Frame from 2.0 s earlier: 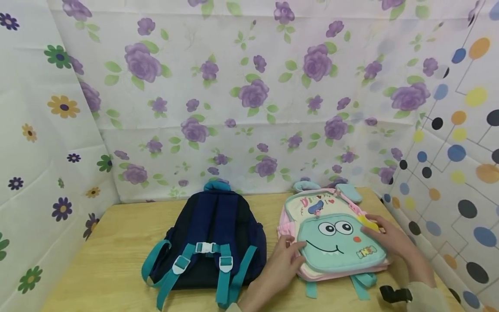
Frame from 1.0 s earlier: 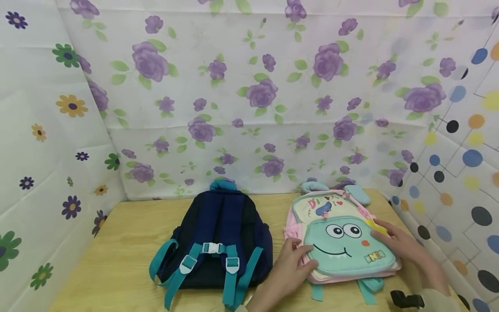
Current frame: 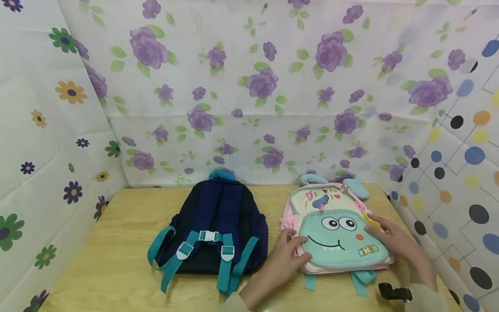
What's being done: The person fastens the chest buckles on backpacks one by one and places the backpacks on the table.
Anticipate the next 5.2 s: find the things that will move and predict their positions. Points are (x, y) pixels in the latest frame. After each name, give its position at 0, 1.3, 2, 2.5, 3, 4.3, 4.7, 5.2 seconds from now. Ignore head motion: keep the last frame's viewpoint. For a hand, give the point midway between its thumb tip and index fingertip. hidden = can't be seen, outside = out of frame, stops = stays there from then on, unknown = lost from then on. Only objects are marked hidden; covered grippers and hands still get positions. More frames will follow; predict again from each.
pink and mint cartoon backpack: (335, 228) (340, 225) (345, 221) (354, 218) (360, 213) (361, 207) (352, 205) (343, 206)
left hand: (307, 244) (306, 242) (308, 240) (316, 240) (327, 241) (345, 240) (338, 242) (312, 219)
right hand: (361, 219) (371, 210) (372, 202) (379, 196) (381, 187) (350, 178) (340, 177) (330, 177)

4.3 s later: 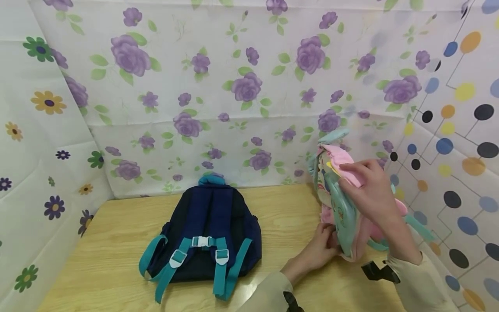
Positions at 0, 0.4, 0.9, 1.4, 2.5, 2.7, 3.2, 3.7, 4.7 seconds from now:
pink and mint cartoon backpack: (347, 201) (338, 200) (330, 201) (318, 205) (304, 213) (304, 216) (302, 217) (300, 220) (303, 226)
left hand: (334, 235) (328, 237) (302, 216) (293, 202) (263, 191) (262, 193) (256, 196) (251, 202) (261, 215)
right hand: (335, 174) (325, 173) (317, 174) (306, 178) (279, 197) (273, 204) (262, 217) (271, 226) (324, 219)

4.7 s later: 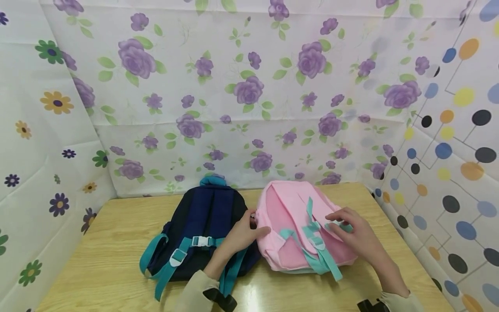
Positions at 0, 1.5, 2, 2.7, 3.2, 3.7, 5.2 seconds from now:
left hand: (260, 216) (288, 219) (312, 221) (320, 224) (316, 226) (314, 226) (302, 229)
right hand: (323, 221) (332, 225) (333, 226) (330, 226) (330, 227) (330, 227) (322, 231)

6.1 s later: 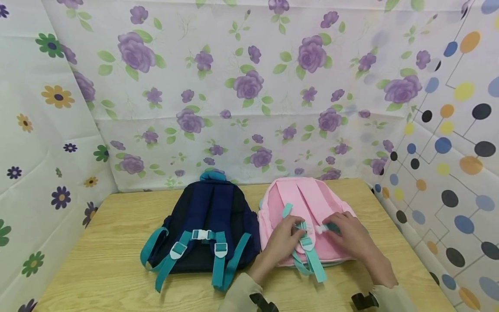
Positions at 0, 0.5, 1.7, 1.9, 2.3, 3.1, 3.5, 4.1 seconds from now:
left hand: (300, 224) (300, 221) (298, 220) (299, 220) (299, 222) (301, 223) (299, 222) (275, 215)

